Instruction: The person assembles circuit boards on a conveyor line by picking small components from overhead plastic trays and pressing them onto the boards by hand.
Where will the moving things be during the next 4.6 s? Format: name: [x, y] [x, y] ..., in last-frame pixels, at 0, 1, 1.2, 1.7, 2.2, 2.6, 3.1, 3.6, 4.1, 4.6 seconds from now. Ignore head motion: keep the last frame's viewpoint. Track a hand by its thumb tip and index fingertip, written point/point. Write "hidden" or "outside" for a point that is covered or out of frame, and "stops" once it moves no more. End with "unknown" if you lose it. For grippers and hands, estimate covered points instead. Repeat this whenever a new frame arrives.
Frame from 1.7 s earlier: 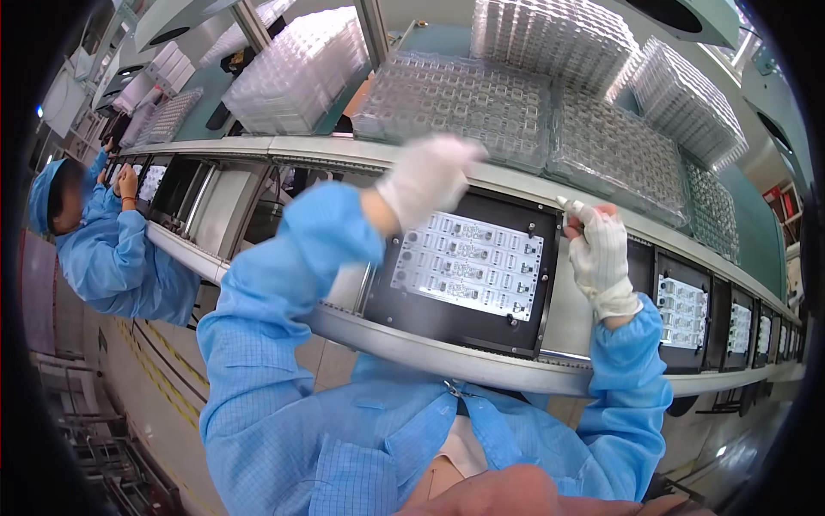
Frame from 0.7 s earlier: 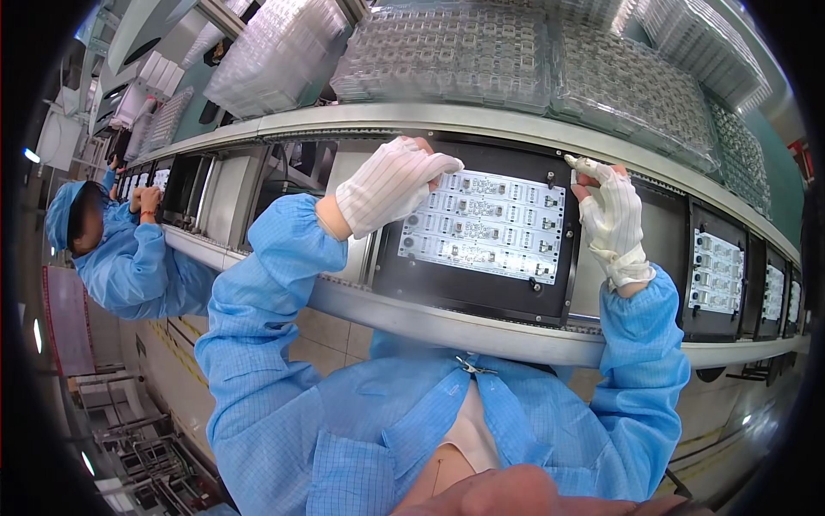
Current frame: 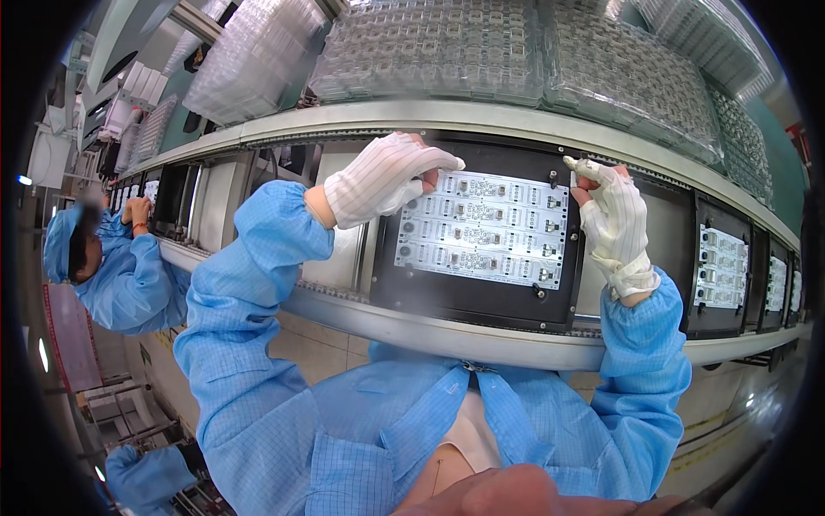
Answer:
small square metal component: [438, 181] [431, 201] stops
small square metal component: [572, 181] [548, 211] [550, 213] [550, 216] stops
small square metal component: hidden hidden hidden hidden hidden hidden hidden [619, 183] [607, 196] [569, 221]
left hand: [426, 185]/[454, 166] [380, 188]/[392, 162] [378, 190]/[393, 171] [375, 194]/[386, 181] [360, 139]/[369, 116] [361, 47]/[377, 31] [407, 200]/[439, 169] [424, 238]/[451, 223] [426, 239]/[452, 221] [435, 237]/[455, 228]
right hand: [578, 193]/[578, 164] [566, 227]/[525, 185] [563, 225]/[525, 188] [570, 226]/[528, 185] [557, 230]/[523, 191] [629, 185]/[609, 144] [684, 117]/[669, 79] [628, 190]/[630, 148] [612, 207]/[617, 167] [584, 234]/[576, 183]

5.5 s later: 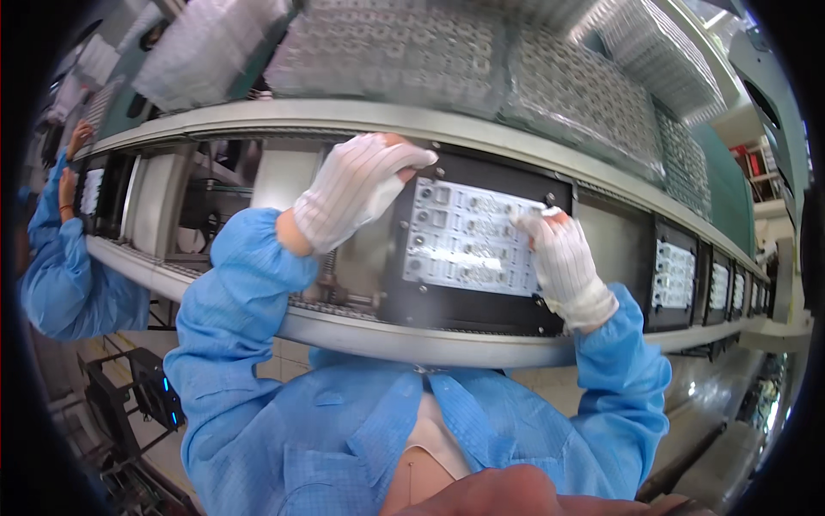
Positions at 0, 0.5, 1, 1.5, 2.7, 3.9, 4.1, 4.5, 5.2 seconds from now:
small square metal component: [525, 220] [506, 222] stops
small square metal component: hidden hidden hidden [595, 212] [532, 263] [530, 271] [514, 244] stops
small square metal component: hidden hidden hidden hidden hidden hidden hidden [401, 63] [407, 251]
left hand: [403, 171]/[424, 151] [375, 46]/[391, 34] [432, 231]/[463, 215] [431, 249]/[459, 236] [422, 240]/[440, 221] [381, 45]/[396, 32] [378, 33]/[393, 24] [382, 65]/[415, 46] [401, 256]/[426, 232]
right hand: [542, 244]/[519, 221] [613, 179]/[608, 145] [634, 138]/[627, 108] [589, 210]/[586, 175] [541, 267]/[522, 230] [545, 276]/[529, 243] [581, 260]/[586, 221] [584, 206]/[582, 171] [624, 137]/[623, 108]

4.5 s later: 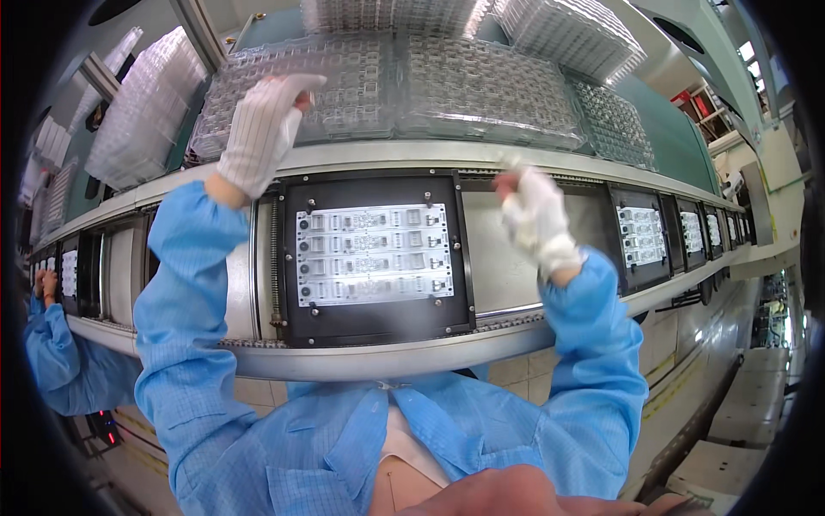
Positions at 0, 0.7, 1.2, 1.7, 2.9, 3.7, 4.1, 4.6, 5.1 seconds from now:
small square metal component: [307, 103] [349, 272] [339, 266] hidden [330, 272] stops
small square metal component: hidden hidden [477, 155] [483, 192] [440, 267] [445, 270] hidden hidden hidden
left hand: [292, 109]/[315, 84] [347, 280]/[363, 252] [328, 277]/[353, 251] [337, 293]/[364, 274] [318, 228]/[326, 211] [347, 228]/[362, 213] [356, 228]/[375, 209] [358, 246]/[374, 232] [369, 269]/[379, 257]
right hand: [518, 188]/[506, 155] [544, 111]/[536, 83] [490, 163]/[480, 135] [492, 202]/[486, 172] [467, 275]/[428, 245] [461, 275]/[431, 254] [448, 222]/[424, 198] [441, 241]/[421, 219] [454, 269]/[426, 244]

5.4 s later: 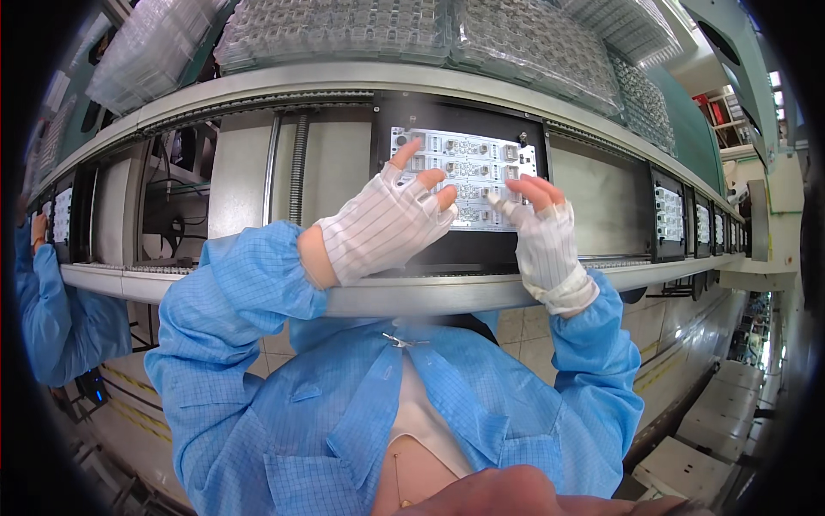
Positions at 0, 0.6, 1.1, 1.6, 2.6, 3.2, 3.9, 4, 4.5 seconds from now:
black carrier with white circuit board panel: [464, 181] [464, 181] [464, 181] [464, 181] [464, 181] [526, 181] [551, 198] [538, 195] [558, 196]
left hand: [427, 222]/[447, 210] [381, 162]/[406, 152] [370, 150]/[396, 140] [363, 155]/[384, 125] [370, 157]/[389, 141] [453, 175]/[452, 157] [464, 186]/[477, 174] [413, 177]/[433, 156] [122, 248]/[117, 241]
right hand: [519, 224]/[497, 195] [516, 96]/[491, 61] [513, 107]/[481, 70] [515, 153]/[478, 115] [442, 83]/[405, 53] [560, 98]/[554, 52] [594, 199]/[605, 172] [598, 201]/[607, 170] [623, 211]/[630, 172]

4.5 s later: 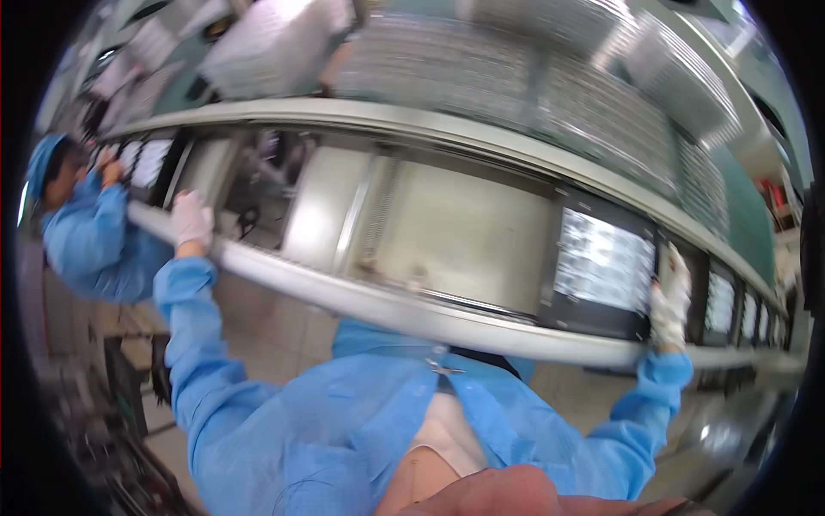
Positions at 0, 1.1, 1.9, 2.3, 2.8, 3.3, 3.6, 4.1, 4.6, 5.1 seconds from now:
black carrier with white circuit board panel: [603, 262] [651, 273] stops
black carrier with white circuit board panel: [149, 164] [149, 164] [292, 185] [405, 206] [416, 212] stops
small square metal component: hidden hidden hidden hidden hidden [383, 177] [383, 178] [402, 183] [422, 190] [422, 190]
small square metal component: hidden hidden hidden [557, 143] [514, 181] [495, 188] [496, 193] [488, 203] [497, 205] [506, 211]
left hand: [201, 208]/[197, 200] [168, 195]/[166, 199] [316, 273]/[328, 265] [431, 210]/[459, 200] [393, 74]/[414, 65] [381, 173]/[397, 169] [379, 179]/[395, 169] [376, 194]/[399, 187] [389, 165]/[396, 152] [396, 178]/[414, 156]
right hand: [662, 285]/[672, 247] [646, 239]/[656, 209] [605, 131]/[600, 109] [572, 154]/[560, 119] [529, 195]/[522, 160] [508, 203]/[502, 165] [505, 210]/[502, 173] [501, 222]/[495, 182] [514, 221]/[504, 174] [528, 224]/[502, 188]

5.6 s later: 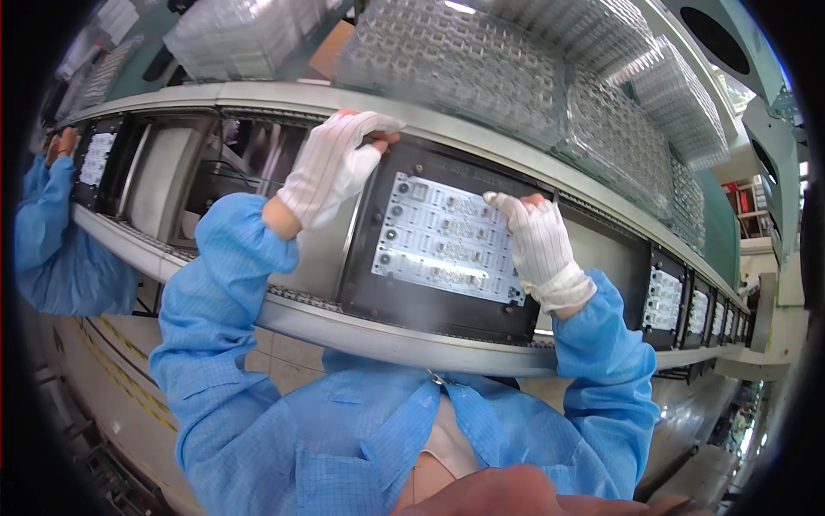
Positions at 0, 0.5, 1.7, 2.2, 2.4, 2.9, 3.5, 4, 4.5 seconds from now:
small square metal component: hidden hidden [381, 214] [377, 217] hidden hidden hidden [405, 224] [405, 224]
small square metal component: hidden hidden [524, 180] [497, 197] [491, 204] [498, 238] [505, 244] [494, 249] [484, 254]
left hand: [375, 144]/[395, 121] [353, 67]/[378, 52] [370, 211]/[400, 199] [370, 215]/[395, 203] [371, 221]/[401, 215] [392, 223]/[421, 209] [397, 230]/[419, 217] [405, 156]/[435, 141] [408, 47]/[425, 39]
right hand: [517, 226]/[491, 198] [580, 172]/[573, 137] [534, 194]/[528, 160] [510, 211]/[505, 177] [504, 221]/[500, 179] [511, 252]/[491, 207] [522, 254]/[500, 213] [497, 266]/[482, 235] [579, 136]/[572, 103]

